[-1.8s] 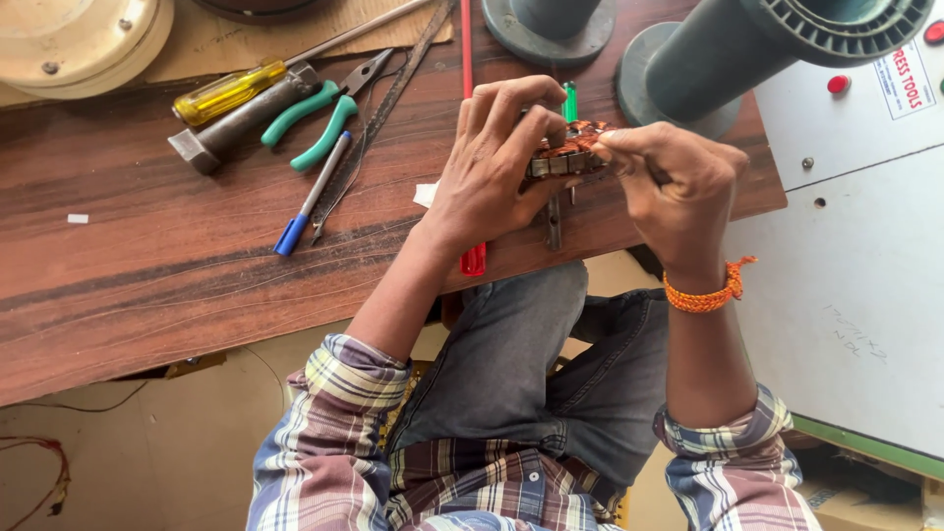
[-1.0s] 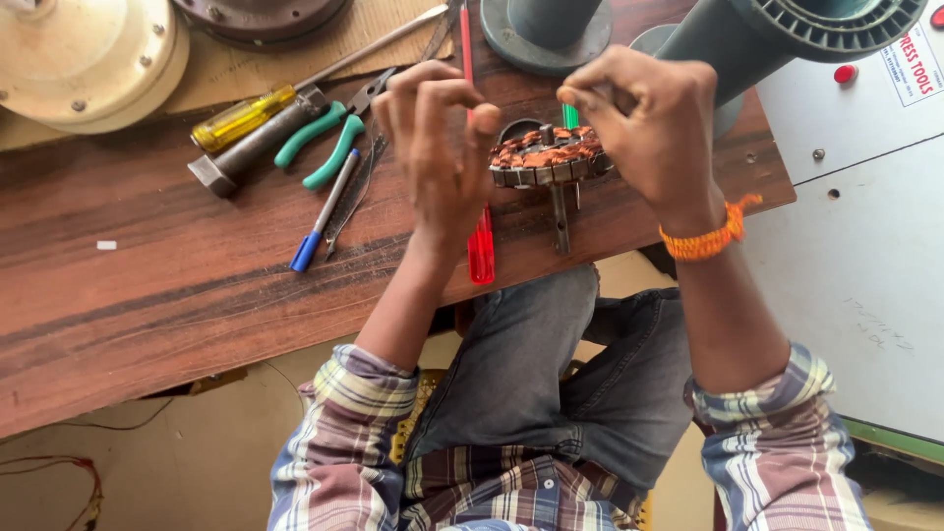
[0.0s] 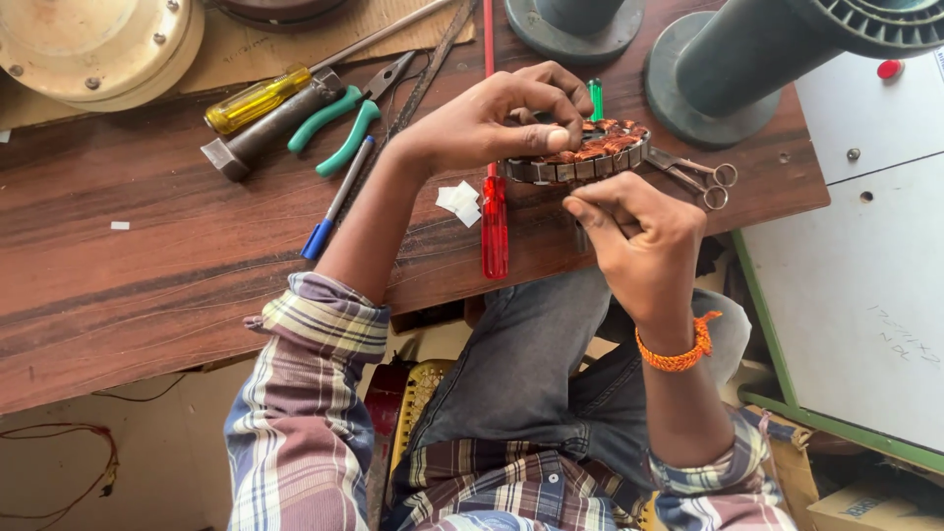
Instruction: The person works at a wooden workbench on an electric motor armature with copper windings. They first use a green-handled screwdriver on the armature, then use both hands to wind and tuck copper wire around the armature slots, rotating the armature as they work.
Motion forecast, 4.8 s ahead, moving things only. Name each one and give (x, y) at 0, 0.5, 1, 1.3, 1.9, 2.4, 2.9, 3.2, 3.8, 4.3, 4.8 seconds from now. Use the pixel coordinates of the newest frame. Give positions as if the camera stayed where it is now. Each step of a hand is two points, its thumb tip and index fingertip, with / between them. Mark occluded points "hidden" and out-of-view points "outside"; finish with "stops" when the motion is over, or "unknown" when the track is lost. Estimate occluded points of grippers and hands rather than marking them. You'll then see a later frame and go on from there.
motor armature with copper windings: (578, 153) (602, 156) (584, 155) (579, 164) (587, 167) (581, 173) (599, 155) (571, 164) (564, 166) (572, 153) (572, 153)
left hand: (567, 155)/(568, 152) (619, 196)/(599, 130) (548, 106)/(597, 76) (600, 205)/(615, 181) (575, 137)/(566, 156) (569, 191)/(581, 167) (546, 200)/(568, 165) (551, 155)/(541, 139) (537, 181)/(561, 139) outside outside
right hand: (571, 197)/(583, 199) (564, 235)/(571, 234) (537, 243)/(545, 237) (530, 248)/(534, 239) (523, 275)/(526, 269) (510, 281)/(517, 273) (500, 280)/(506, 269) (495, 269)/(502, 259) (495, 268)/(502, 257) (504, 256)/(508, 247) (524, 227)/(525, 215)

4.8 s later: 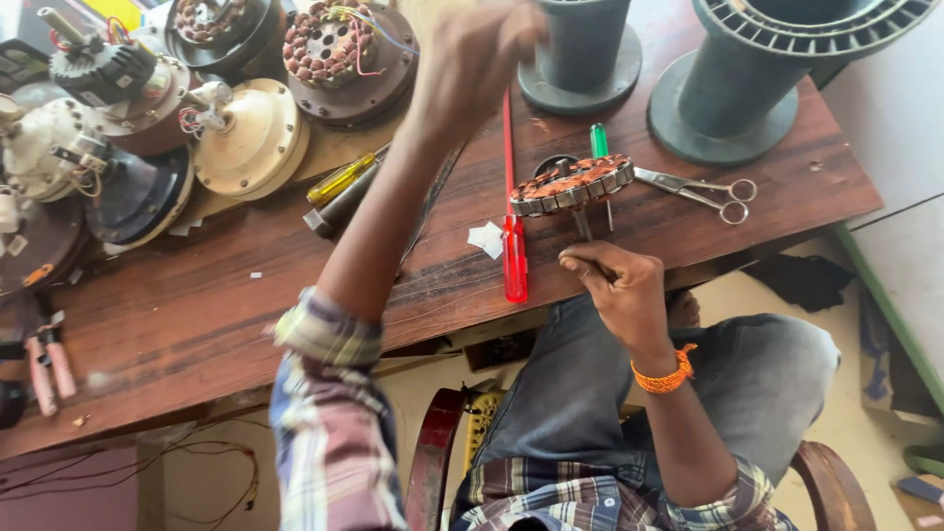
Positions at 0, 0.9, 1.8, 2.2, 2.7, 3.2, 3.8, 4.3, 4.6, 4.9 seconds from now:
motor armature with copper windings: (572, 186) (590, 180) (606, 178) (608, 178) (609, 179) (594, 179) (610, 176) (602, 182) (628, 178) (589, 190)
thin copper wire: hidden hidden (645, 161) (611, 136) (615, 152) (602, 200) (677, 175) (617, 149) (612, 130) (610, 168)
left hand: (543, 30)/(528, 35) (589, 212)/(582, 164) (602, 205)/(594, 166) (613, 203)/(603, 162) (612, 145)/(622, 133) (595, 166)/(611, 154) (617, 199)/(598, 158) (623, 208)/(597, 165) (628, 136)/(604, 98) (597, 170)/(612, 154)
right hand: (567, 258)/(567, 247) (664, 233)/(664, 222) (653, 153)/(663, 158) (609, 118)/(616, 117) (605, 134)/(634, 128) (610, 206)/(617, 202) (686, 179)/(694, 171) (623, 136)/(629, 128) (611, 116)/(623, 108) (620, 163)/(633, 156)

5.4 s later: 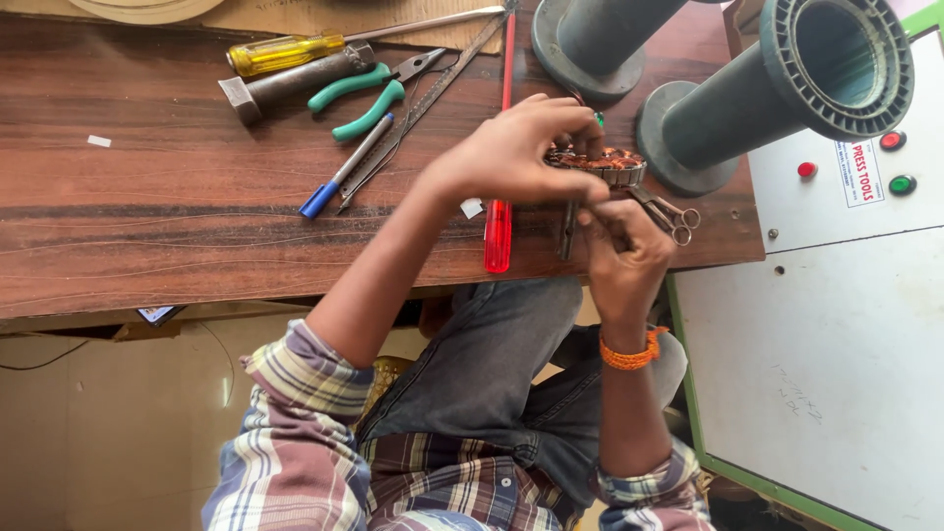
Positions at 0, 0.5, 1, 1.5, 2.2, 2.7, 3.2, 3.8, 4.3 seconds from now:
motor armature with copper windings: (597, 164) (601, 167) (600, 168) (589, 173) (598, 170) (606, 170) (602, 176) (570, 177) (602, 169)
thin copper wire: (584, 212) (668, 190) (608, 125) (602, 131) (579, 222) (649, 176) (608, 129) (593, 166) (571, 213)
left hand: (597, 196)/(589, 150) (590, 194)/(591, 142) (612, 202)/(591, 148) (605, 143)/(604, 140) (595, 210)/(592, 146) (597, 198)/(596, 144) (624, 150)/(578, 141) (591, 156)/(602, 150) (598, 174)/(595, 145)
right hand: (580, 209)/(591, 218) (679, 188)/(689, 191) (622, 111)/(624, 112) (606, 116)/(617, 116) (578, 219)/(589, 228) (661, 170)/(670, 173) (622, 118)/(622, 119) (603, 175)/(613, 169) (572, 217)/(579, 225)

